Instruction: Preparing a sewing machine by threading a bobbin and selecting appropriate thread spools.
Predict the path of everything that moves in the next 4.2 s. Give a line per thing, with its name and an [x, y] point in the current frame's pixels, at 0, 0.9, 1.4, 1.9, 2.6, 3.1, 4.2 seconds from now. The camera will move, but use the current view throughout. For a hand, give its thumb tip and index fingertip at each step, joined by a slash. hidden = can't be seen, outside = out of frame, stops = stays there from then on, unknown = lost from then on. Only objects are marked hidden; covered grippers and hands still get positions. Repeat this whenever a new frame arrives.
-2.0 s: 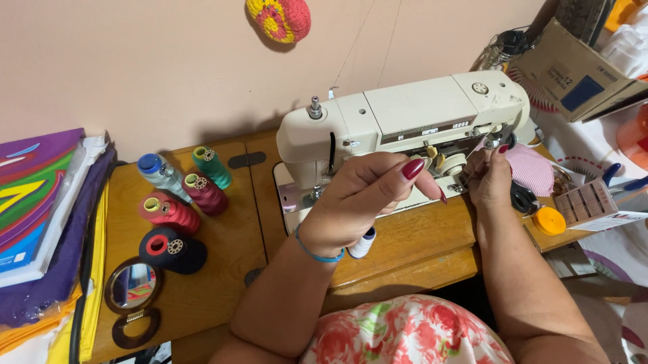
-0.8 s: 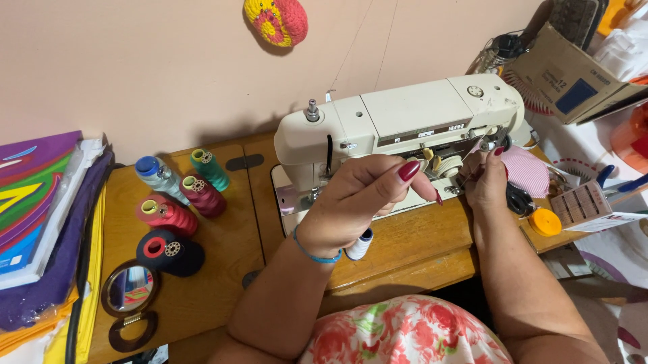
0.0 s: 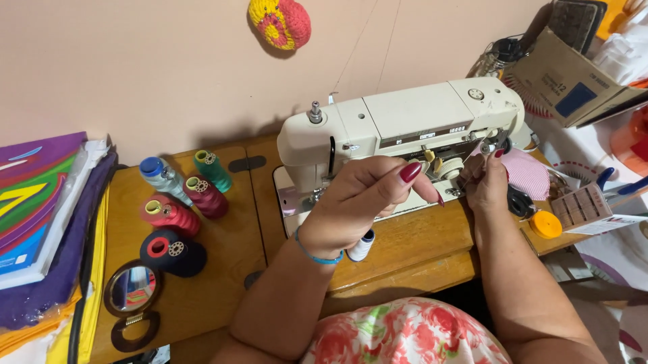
left hand: [410, 169]/[437, 199] [410, 168]/[436, 199] [411, 168]/[437, 199] [410, 168]/[437, 199] [408, 167]/[436, 198] [408, 167]/[435, 198] [402, 213]/[390, 210]
right hand: [494, 154]/[482, 177] [496, 154]/[482, 176] [496, 155]/[483, 177] [496, 155]/[485, 178] [496, 155]/[484, 177] [499, 155]/[483, 177] [512, 151]/[502, 164]

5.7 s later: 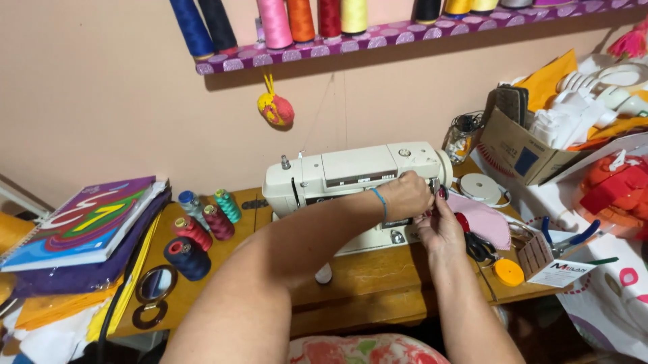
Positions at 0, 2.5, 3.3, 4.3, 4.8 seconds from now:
white thread cone with blue core: [323, 274] [323, 274] [321, 255] [383, 263] [362, 273]
right hand: [437, 192]/[435, 197] [341, 359]/[319, 336] [357, 275]/[357, 264] [371, 269]/[354, 277] [349, 288]/[343, 289]

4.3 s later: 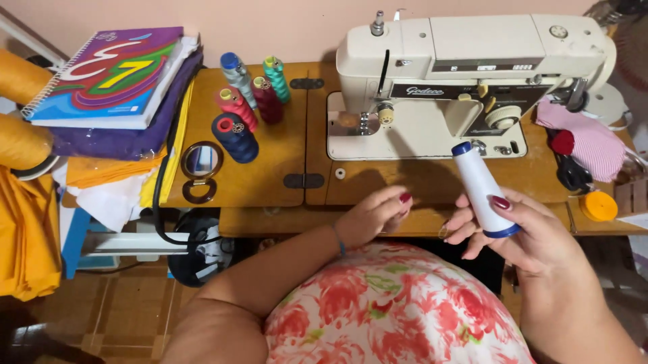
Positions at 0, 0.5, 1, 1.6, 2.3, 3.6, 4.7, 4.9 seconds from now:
white thread cone with blue core: [484, 191] [451, 196] [460, 191] [435, 185] [422, 216] [412, 226] [377, 216] [388, 214]
left hand: [410, 204]/[411, 213] [426, 203]/[431, 191] [408, 192]/[411, 192] [207, 325]/[213, 325] [400, 249]/[394, 247] [365, 242]/[352, 248] [412, 227]/[406, 226] [419, 220]/[407, 220]
right hand: [490, 204]/[454, 204] [447, 217]/[431, 214] [460, 207]/[437, 195] [443, 195]/[429, 185] [427, 244]/[433, 219] [416, 248]/[410, 218] [404, 252]/[393, 216] [398, 235]/[397, 200]

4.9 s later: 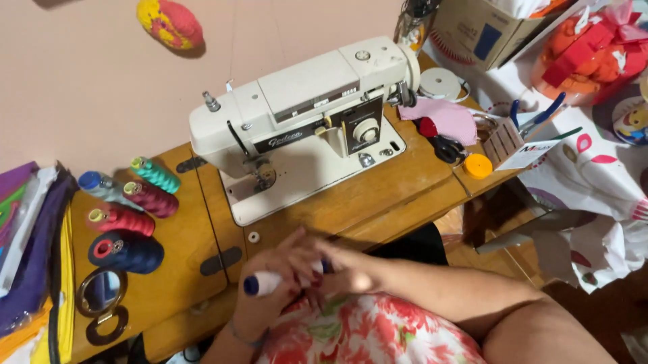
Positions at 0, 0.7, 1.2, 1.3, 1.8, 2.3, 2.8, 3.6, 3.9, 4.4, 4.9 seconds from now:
white thread cone with blue core: [281, 277] [297, 251] [284, 212] [282, 210] [274, 222] [274, 222] [274, 222] [274, 222] [274, 225] [281, 215] [281, 215]
metal bobbin with white thread: [253, 237] [253, 237] [253, 237] [253, 237] [253, 237] [275, 257] [275, 266] [275, 264] [282, 223] stops
left hand: [299, 278]/[292, 281] [314, 245]/[313, 240] [306, 210]/[299, 204] [308, 214]/[291, 199] [250, 244]/[239, 225] [276, 262]/[269, 254] [282, 269]/[273, 259] [284, 268]/[267, 257] [285, 244]/[255, 216] [286, 228]/[277, 221] [286, 228]/[277, 219]
right hand: [315, 282]/[299, 249] [320, 258]/[315, 230] [432, 123]/[430, 115] [429, 117]/[428, 112] [402, 149]/[395, 149] [290, 256]/[292, 255] [276, 260]/[277, 259] [277, 266]/[276, 267] [278, 221]/[279, 220] [278, 218]/[277, 216] [274, 215]/[272, 215]

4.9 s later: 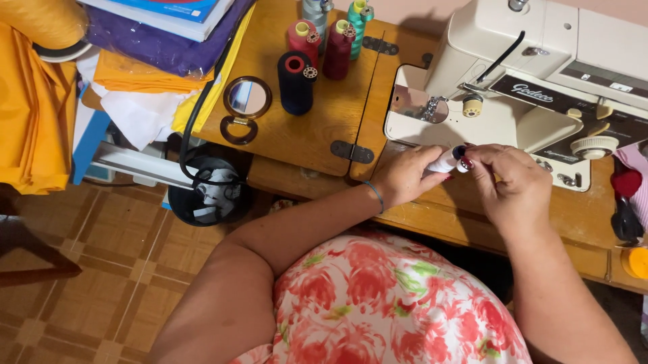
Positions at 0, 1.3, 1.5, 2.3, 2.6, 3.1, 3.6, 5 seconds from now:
white thread cone with blue core: [446, 160] [444, 159] [444, 160] [443, 160] [445, 159] [441, 159] [442, 163] outside
metal bobbin with white thread: [464, 166] [459, 167] [456, 169] [459, 167] [457, 166] [456, 164] [448, 161] hidden
left hand: [447, 175]/[443, 161] [446, 174]/[450, 155] [445, 174]/[449, 153] [446, 174]/[445, 156] [448, 175]/[449, 151] [442, 175]/[444, 155] [448, 176]/[449, 143] [367, 172]/[367, 176]
right hand: [469, 159]/[469, 158] [465, 162]/[467, 162] [464, 161]/[467, 162] [461, 157]/[466, 159] [460, 162]/[466, 148] [459, 171]/[464, 156] [434, 186]/[463, 155] outside

